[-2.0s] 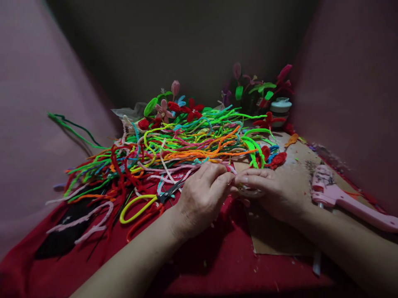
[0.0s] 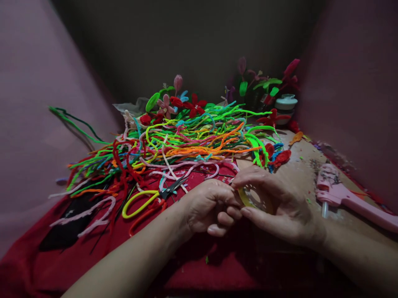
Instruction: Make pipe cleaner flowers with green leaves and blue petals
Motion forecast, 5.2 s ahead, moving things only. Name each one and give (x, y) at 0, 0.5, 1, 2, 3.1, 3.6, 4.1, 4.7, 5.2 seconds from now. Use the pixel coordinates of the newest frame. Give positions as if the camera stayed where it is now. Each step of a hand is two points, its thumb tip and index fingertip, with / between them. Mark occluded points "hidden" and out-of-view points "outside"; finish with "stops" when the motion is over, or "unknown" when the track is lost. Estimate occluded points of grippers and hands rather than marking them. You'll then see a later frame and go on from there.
yellow tape roll with white core: (254, 198) (255, 194) (259, 204) (267, 205) stops
thin wire stem with yellow stamens: hidden (229, 182) (235, 178) (246, 184) (251, 183) (250, 182) (251, 181) (233, 162) (217, 164)
left hand: (238, 207)/(235, 207) (224, 187)/(220, 188) (229, 190)/(225, 195) (227, 179)/(234, 177) (255, 215)/(257, 214) (254, 188)/(255, 200) (255, 190)/(253, 201) (241, 163)/(240, 171) (226, 164)/(225, 164)
right hand: (243, 207)/(237, 189) (249, 202)/(248, 194) (250, 194)/(251, 202) (253, 174)/(255, 180) (256, 174)/(257, 180) (253, 176)/(251, 182) (252, 178)/(250, 183) (268, 161)/(259, 157) (284, 152)/(276, 152)

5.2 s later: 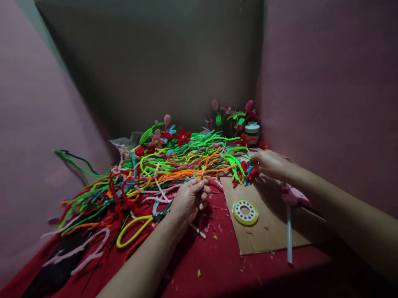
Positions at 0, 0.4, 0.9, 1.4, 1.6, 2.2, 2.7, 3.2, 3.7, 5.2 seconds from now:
thin wire stem with yellow stamens: (201, 183) (205, 181) (207, 181) (208, 182) (209, 181) (210, 181) (209, 180) (212, 181) (217, 186) (182, 170)
blue pipe cleaner petal: hidden hidden hidden hidden hidden hidden (247, 147) (226, 175) (227, 180) (190, 162)
pink hot glue gun: (295, 195) (295, 195) (295, 195) (295, 195) (295, 195) (295, 195) (295, 195) (295, 195) (295, 195) (239, 165)
left hand: (208, 182)/(207, 183) (210, 183)/(208, 187) (211, 185)/(210, 189) (212, 185)/(210, 189) (213, 186)/(210, 190) (212, 186)/(210, 190) (213, 184)/(214, 186) (217, 186)/(221, 184) (225, 194)/(225, 194) (191, 173)/(189, 172)
right hand: (254, 167)/(249, 168) (236, 166)/(238, 166) (230, 160)/(228, 162) (240, 165)/(238, 164) (245, 169)/(240, 168) (252, 165)/(246, 167) (252, 142)/(247, 140) (232, 171)/(237, 170) (231, 177)/(235, 178) (232, 179)/(226, 178)

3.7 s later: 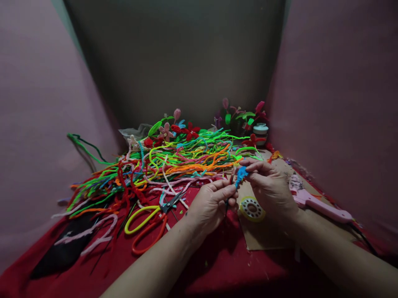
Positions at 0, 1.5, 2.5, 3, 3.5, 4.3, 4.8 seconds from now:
thin wire stem with yellow stamens: (231, 180) (195, 162) (200, 165) stops
blue pipe cleaner petal: (241, 175) (204, 155) (210, 160) stops
pink hot glue gun: (303, 197) (249, 162) (241, 175) (240, 175) (240, 175) (240, 176) (262, 178)
left hand: (239, 188)/(238, 189) (204, 166)/(201, 164) (209, 170)/(208, 169) stops
right hand: (245, 173)/(250, 173) (246, 174)/(239, 173) (240, 185)/(240, 187) (239, 185)/(248, 195) unknown

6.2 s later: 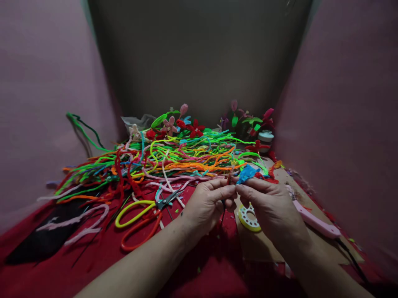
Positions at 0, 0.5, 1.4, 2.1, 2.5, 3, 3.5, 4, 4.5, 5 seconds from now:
thin wire stem with yellow stamens: (228, 181) (228, 178) (234, 184) (235, 186) (232, 196) (233, 192) (220, 196) (219, 192) (233, 194) (228, 190)
blue pipe cleaner petal: (246, 174) (256, 171) (254, 173) (254, 173) (252, 173) (250, 172) (235, 163) (229, 160) (243, 167) (239, 160)
blue pipe cleaner petal: hidden hidden hidden hidden hidden hidden hidden (273, 152) (252, 169) (255, 170)
red pipe cleaner petal: (269, 178) (269, 178) (269, 178) (269, 178) (269, 178) (269, 178) (269, 178) (273, 174) (275, 179) (277, 185)
left hand: (237, 189)/(240, 185) (231, 178)/(236, 182) (235, 186)/(238, 197) (238, 191)/(241, 198) (239, 186)/(249, 199) (238, 188)/(241, 205) (229, 176)/(233, 186) (225, 175)/(229, 182) (236, 184)/(241, 193) (233, 180)/(235, 188)
right hand: (236, 186)/(238, 194) (246, 178)/(250, 188) (239, 181)/(239, 182) (240, 182)/(240, 184) (240, 187)/(234, 186) (238, 191)/(233, 194) (272, 172)/(264, 171) (278, 150)/(270, 145) (262, 168)/(254, 156) (293, 187)/(283, 172)

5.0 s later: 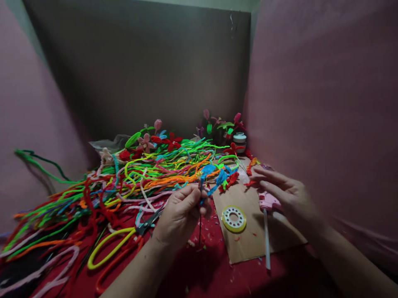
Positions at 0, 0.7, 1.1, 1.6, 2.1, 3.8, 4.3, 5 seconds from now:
thin wire stem with yellow stamens: (201, 201) (190, 201) (175, 201) (178, 199) (178, 199) (178, 200) (177, 198) (185, 200)
blue pipe cleaner petal: (208, 171) (193, 167) (172, 160) (175, 163) (176, 164) (176, 164) (172, 161) (181, 163)
blue pipe cleaner petal: (222, 177) (209, 174) (187, 166) (190, 169) (191, 170) (189, 171) (187, 166) (197, 169)
pink hot glue gun: (270, 202) (284, 183) (233, 166) (231, 180) (230, 181) (228, 181) (251, 187) (274, 193)
left hand: (204, 191)/(207, 198) (189, 182)/(193, 187) (170, 173)/(172, 177) (174, 175)/(177, 179) (175, 175)/(179, 180) (176, 176)/(179, 181) (173, 174)/(174, 178) (182, 177)/(183, 182)
right hand: (261, 184)/(253, 171) (274, 194)/(267, 185) (226, 175)/(226, 186) (224, 193)/(222, 194) (225, 195)/(221, 191) (223, 193)/(225, 202) unknown

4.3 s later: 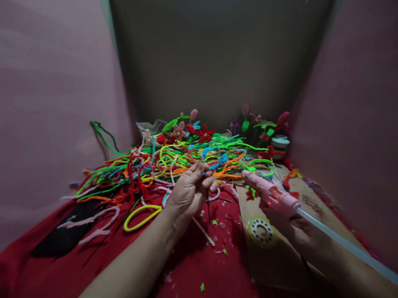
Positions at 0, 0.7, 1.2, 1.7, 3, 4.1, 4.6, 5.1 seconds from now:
thin wire stem with yellow stamens: (207, 190) (217, 196) (226, 203) (224, 194) (232, 201) (237, 194) (241, 198) (227, 191)
blue pipe cleaner petal: (207, 151) (218, 155) (230, 161) (229, 161) (233, 170) (232, 168) (239, 171) (224, 162)
blue pipe cleaner petal: (222, 160) (235, 166) (255, 174) (257, 171) (252, 175) (254, 175) (252, 184) (242, 169)
pink hot glue gun: (295, 203) (323, 218) (331, 225) stops
left hand: (206, 165)/(207, 169) (216, 171)/(217, 176) (225, 179)/(229, 187) (233, 185)/(237, 186) (241, 195)/(238, 202) (244, 196)/(235, 199) (245, 200)/(242, 203) (237, 189)/(225, 187)

